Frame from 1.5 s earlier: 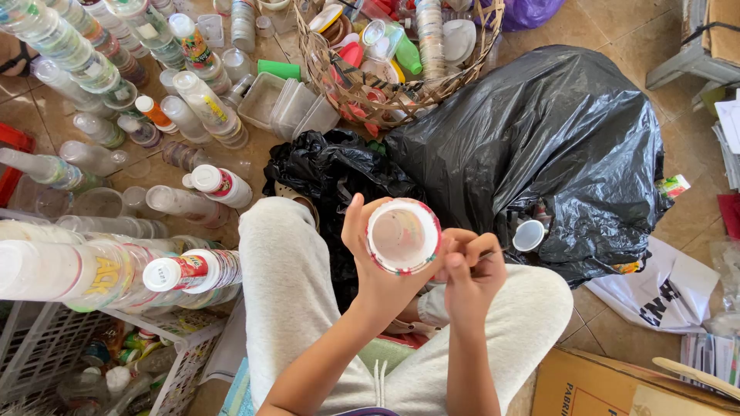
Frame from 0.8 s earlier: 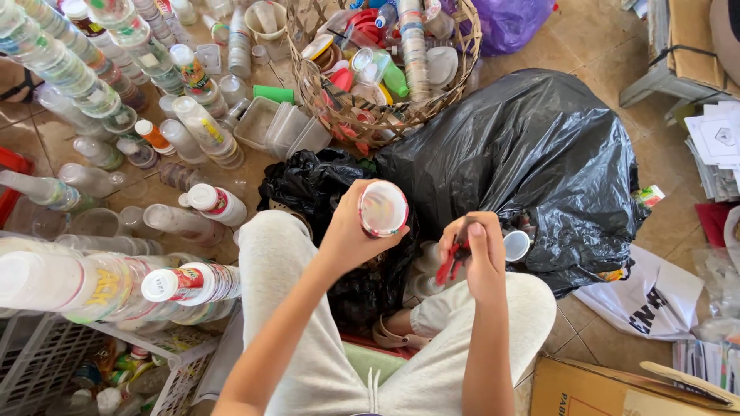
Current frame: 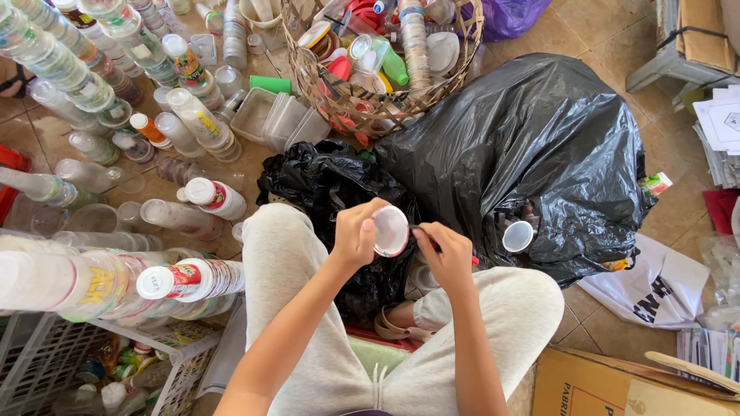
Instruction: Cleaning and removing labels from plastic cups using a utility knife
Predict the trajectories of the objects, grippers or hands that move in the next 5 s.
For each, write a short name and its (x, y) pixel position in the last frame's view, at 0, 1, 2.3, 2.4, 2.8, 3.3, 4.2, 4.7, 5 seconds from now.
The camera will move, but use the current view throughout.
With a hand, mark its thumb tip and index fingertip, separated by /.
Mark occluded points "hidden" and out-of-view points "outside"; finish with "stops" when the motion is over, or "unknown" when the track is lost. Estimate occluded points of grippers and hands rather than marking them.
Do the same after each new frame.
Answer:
white plastic cup with red printed label: (387, 231) (385, 224) (391, 222) (394, 225) (394, 226) (383, 217) (385, 226) (384, 230) (384, 216)
red utility knife: (445, 247) (441, 245) (428, 249) (427, 250) (437, 245) (421, 248) (424, 236) (429, 249) hidden
left hand: (367, 221)/(395, 212) (365, 211)/(391, 208) (406, 254)/(395, 202) (413, 257)/(402, 206) (411, 260)/(402, 203) (393, 210)/(387, 192) (402, 250)/(390, 206) (398, 258)/(389, 208) (402, 243)/(380, 198)
right hand: (414, 229)/(416, 232) (412, 230)/(413, 231) (423, 221)/(420, 216) (420, 221)/(417, 217) (429, 214)/(429, 218) (436, 222)/(422, 223) (410, 224)/(406, 235) (400, 236)/(416, 250) (411, 227)/(416, 247)

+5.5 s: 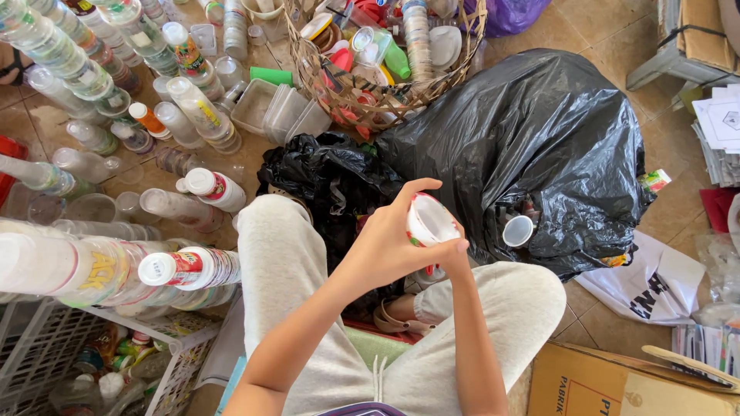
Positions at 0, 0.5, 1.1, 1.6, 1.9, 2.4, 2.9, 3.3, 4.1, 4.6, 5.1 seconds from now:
white plastic cup with red printed label: (431, 223) (436, 221) (427, 225) (422, 221) (423, 223) (443, 240) (450, 246) (449, 250) (440, 247) (435, 231) (393, 208)
red utility knife: hidden hidden (460, 266) (463, 271) (472, 281) (469, 316) (471, 322) (470, 324) (464, 319) (467, 302) (434, 233)
left hand: (462, 252)/(440, 185) (463, 251)/(432, 170) (455, 248)/(414, 171) (448, 240)/(407, 170) (452, 242)/(408, 171) (463, 267)/(443, 193) (468, 277)/(458, 207) (464, 278)/(460, 214) (455, 276)/(449, 213) (455, 262)/(442, 195) (401, 207)/(409, 184)
right hand: (425, 231)/(429, 221) (438, 242)/(447, 231) (425, 277)/(442, 290) (439, 273)/(449, 277) (461, 264)/(472, 261) (451, 297)/(459, 299) (452, 302)/(462, 305) (449, 302)/(453, 307) (447, 295)/(447, 299) (448, 283)/(454, 284) (436, 228)/(428, 229)

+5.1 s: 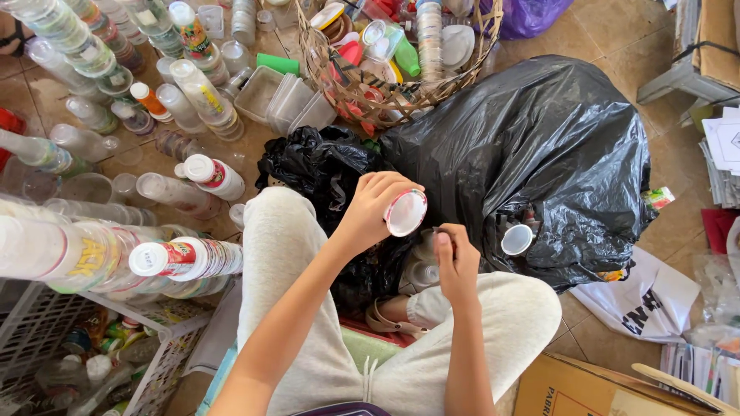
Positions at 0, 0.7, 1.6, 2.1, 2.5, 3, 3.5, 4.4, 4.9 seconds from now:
white plastic cup with red printed label: (402, 213) (403, 228) (394, 223) (393, 228) (390, 233) (389, 230) (390, 233) (388, 224) (391, 237)
red utility knife: (443, 240) (459, 257) (452, 257) (446, 260) (448, 259) (443, 264) (445, 260) (444, 263) (454, 257)
left hand: (410, 212)/(421, 189) (406, 210)/(421, 207) (405, 224)/(399, 204) (403, 227)/(399, 211) (401, 230)/(396, 219) (398, 226)/(393, 217) (399, 229)/(393, 221) (397, 219)/(393, 211) (400, 226)/(390, 230)
right hand: (445, 235)/(436, 236) (423, 229)/(429, 234) (414, 238)/(420, 242) (409, 243)/(412, 244) (410, 244)/(414, 245) (404, 248)/(408, 248) (405, 242)/(408, 243) (407, 246)/(409, 247) (414, 241)/(417, 241)

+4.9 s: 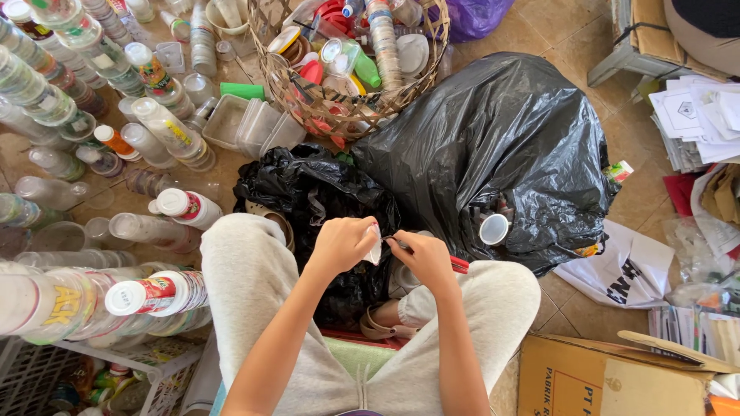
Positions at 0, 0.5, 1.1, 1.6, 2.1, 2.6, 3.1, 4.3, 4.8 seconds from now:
white plastic cup with red printed label: (368, 243) (367, 241) (361, 232) (370, 237) (369, 240) (352, 245) (346, 243) stops
red utility knife: (430, 254) (429, 254) (427, 251) (407, 239) (399, 241) (385, 250) (384, 244) (383, 246) (421, 250)
left hand: (374, 230)/(366, 236) (373, 224)/(359, 239) (361, 218)/(360, 226) (375, 232)/(371, 226) (372, 229)/(370, 228) (360, 225)/(353, 241) (354, 226)/(345, 243) (351, 228)/(346, 243) (350, 223)/(352, 230)
right hand: (391, 243)/(394, 243) (390, 248)/(393, 247) (394, 242)/(398, 242) (382, 235)/(392, 224) (385, 239)/(396, 228) (371, 242)/(389, 239) (360, 244)/(378, 231) (366, 245)/(383, 236) (405, 225)/(429, 223)

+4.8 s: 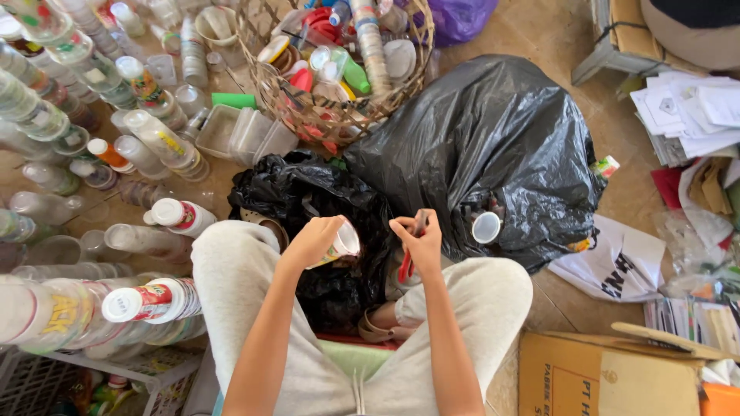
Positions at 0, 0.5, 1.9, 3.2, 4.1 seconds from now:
white plastic cup with red printed label: (336, 243) (348, 227) (358, 238) (349, 253) (323, 238)
red utility knife: (412, 248) (396, 257) (399, 240) (381, 239) (405, 272)
left hand: (342, 225)/(344, 232) (350, 239)/(358, 203) (361, 241)/(374, 224) (354, 245)/(358, 238) (342, 240)/(319, 219)
right hand: (395, 225)/(418, 222) (382, 230)/(394, 226) (378, 235)/(388, 241) (367, 236)/(377, 232) (391, 249)/(409, 250)

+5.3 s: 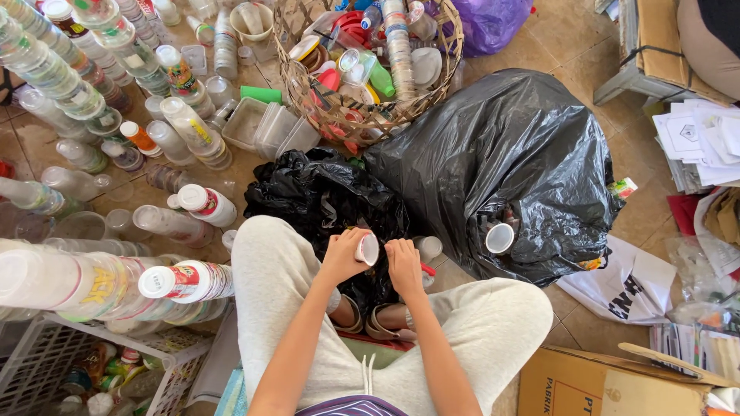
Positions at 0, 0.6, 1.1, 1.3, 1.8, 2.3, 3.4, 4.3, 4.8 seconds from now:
white plastic cup with red printed label: (364, 248) (338, 231) (343, 230) (340, 230) (338, 235) (303, 262) (248, 224) (174, 295) (147, 313)
red utility knife: (416, 265) (457, 246) (497, 333) (479, 329) (421, 382) hidden (304, 233) (241, 272) (280, 269)
left hand: (370, 266)/(372, 236) (351, 240)/(333, 221) (352, 242)/(338, 220) (350, 241)/(337, 221) (347, 246)/(332, 226) (311, 365)/(317, 374) (244, 240)/(268, 220) (284, 235)/(294, 219) (296, 246)/(303, 233)
right hand: (386, 244)/(387, 250) (400, 216)/(415, 230) (325, 297)/(370, 249) (307, 280)/(350, 233) (351, 309)/(366, 314) unknown

